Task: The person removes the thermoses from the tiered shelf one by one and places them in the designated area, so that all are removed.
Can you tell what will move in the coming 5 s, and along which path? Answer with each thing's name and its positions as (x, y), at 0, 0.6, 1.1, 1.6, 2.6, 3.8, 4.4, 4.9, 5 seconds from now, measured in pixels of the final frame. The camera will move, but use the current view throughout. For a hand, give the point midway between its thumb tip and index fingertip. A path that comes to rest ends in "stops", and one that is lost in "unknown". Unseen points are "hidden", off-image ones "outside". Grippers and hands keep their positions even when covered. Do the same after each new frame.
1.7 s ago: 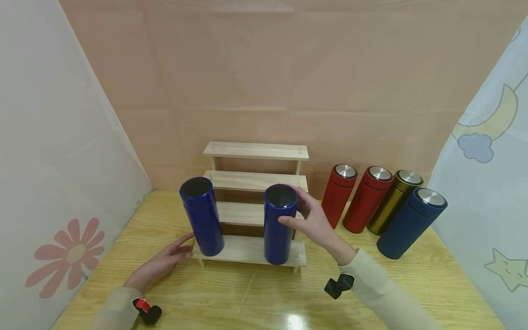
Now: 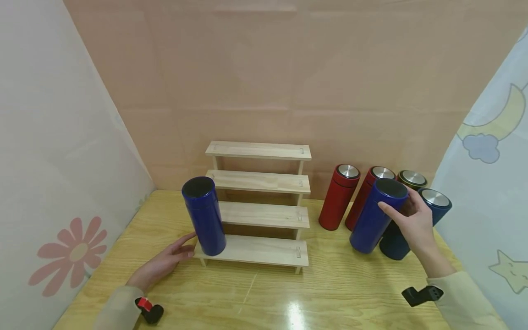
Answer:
right hand: (396, 195) (399, 204) (402, 196) (393, 184) (328, 198) (225, 208) (207, 200) (210, 204) (212, 206)

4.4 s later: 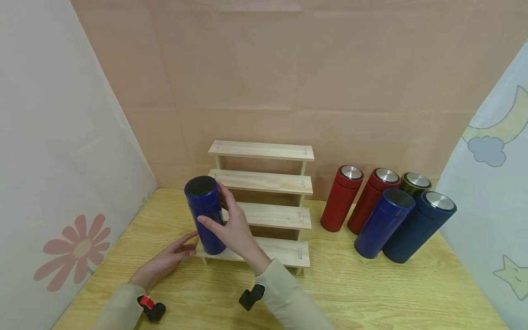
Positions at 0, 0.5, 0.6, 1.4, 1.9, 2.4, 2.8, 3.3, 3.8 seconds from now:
glossy blue thermos: (207, 216) (214, 220) (215, 222) (252, 233) (286, 227) (319, 222) (336, 220) (346, 220) (347, 219)
right hand: (210, 199) (212, 203) (214, 205) (255, 219) (294, 214) (332, 205) (350, 204) (360, 206) (362, 205)

